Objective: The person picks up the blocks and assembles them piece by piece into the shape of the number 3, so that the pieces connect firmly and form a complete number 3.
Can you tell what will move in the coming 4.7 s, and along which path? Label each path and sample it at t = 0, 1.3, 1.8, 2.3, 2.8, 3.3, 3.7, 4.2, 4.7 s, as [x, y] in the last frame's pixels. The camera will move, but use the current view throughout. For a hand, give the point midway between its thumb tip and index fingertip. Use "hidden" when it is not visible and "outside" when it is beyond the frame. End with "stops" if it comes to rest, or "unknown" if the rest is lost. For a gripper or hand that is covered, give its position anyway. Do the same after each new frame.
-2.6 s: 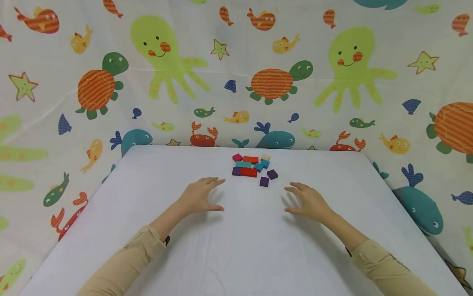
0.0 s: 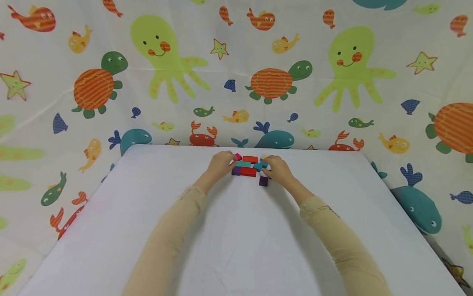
long teal block: [243, 164] [245, 164] [245, 164] [246, 166] [244, 166] [242, 165] [239, 165] [236, 170] [236, 174]
left hand: [232, 162] [236, 163] [237, 164] [237, 168] [236, 169] [235, 168] [232, 168] [230, 171] [230, 176]

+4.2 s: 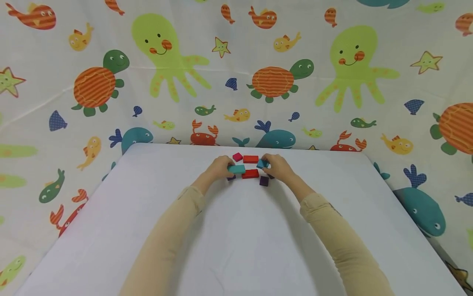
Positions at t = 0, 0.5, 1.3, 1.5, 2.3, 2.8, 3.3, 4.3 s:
long teal block: [236, 169] [237, 174] [238, 182] [239, 187] [239, 198] [241, 200] [243, 202] [244, 204]
small blue block: [261, 164] [264, 169] [265, 180] [266, 185] [263, 196] [260, 198] [259, 202] [258, 205]
left hand: [230, 170] [231, 176] [232, 185] [233, 189] [233, 200] [235, 202] [237, 204] [238, 207]
right hand: [258, 165] [261, 169] [261, 183] [261, 186] [259, 198] [257, 200] [254, 204] [253, 207]

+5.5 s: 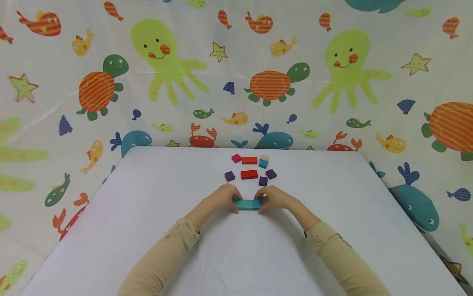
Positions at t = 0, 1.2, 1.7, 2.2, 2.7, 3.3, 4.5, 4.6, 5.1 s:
right hand: [252, 206] [260, 189] [263, 182] [264, 167] [263, 158] stops

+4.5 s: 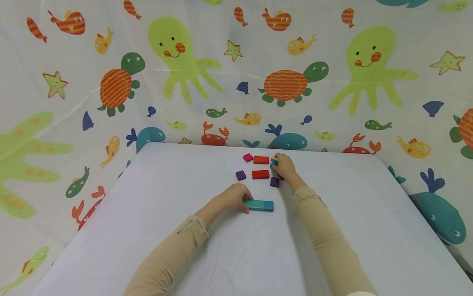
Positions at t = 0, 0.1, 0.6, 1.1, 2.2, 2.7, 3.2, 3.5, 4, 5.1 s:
small blue block: [274, 164] [274, 163] [277, 162] [279, 163] [280, 183] [283, 191] [283, 197] [282, 199] stops
right hand: [271, 163] [272, 161] [273, 161] [273, 162] [274, 183] [277, 188] [279, 193] [279, 196] [277, 198] [276, 201]

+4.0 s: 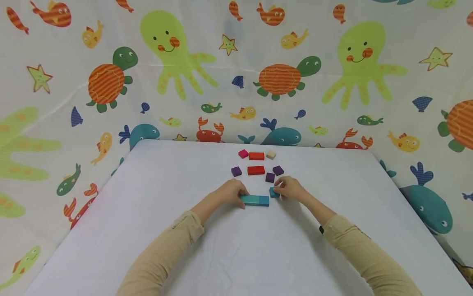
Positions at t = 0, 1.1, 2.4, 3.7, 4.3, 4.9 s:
right hand: [270, 190] [269, 193] [267, 195] [267, 192] [271, 180] [270, 178]

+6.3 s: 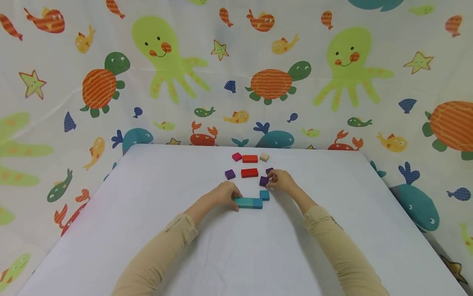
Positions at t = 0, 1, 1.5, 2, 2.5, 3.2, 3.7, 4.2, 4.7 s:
small purple block: [264, 181] [261, 179] [265, 177] [267, 182] [268, 191] [266, 200] [267, 207] [266, 212] [266, 213]
right hand: [263, 182] [261, 181] [264, 181] [264, 183] [264, 193] [264, 204] [265, 211] [264, 215] [264, 216]

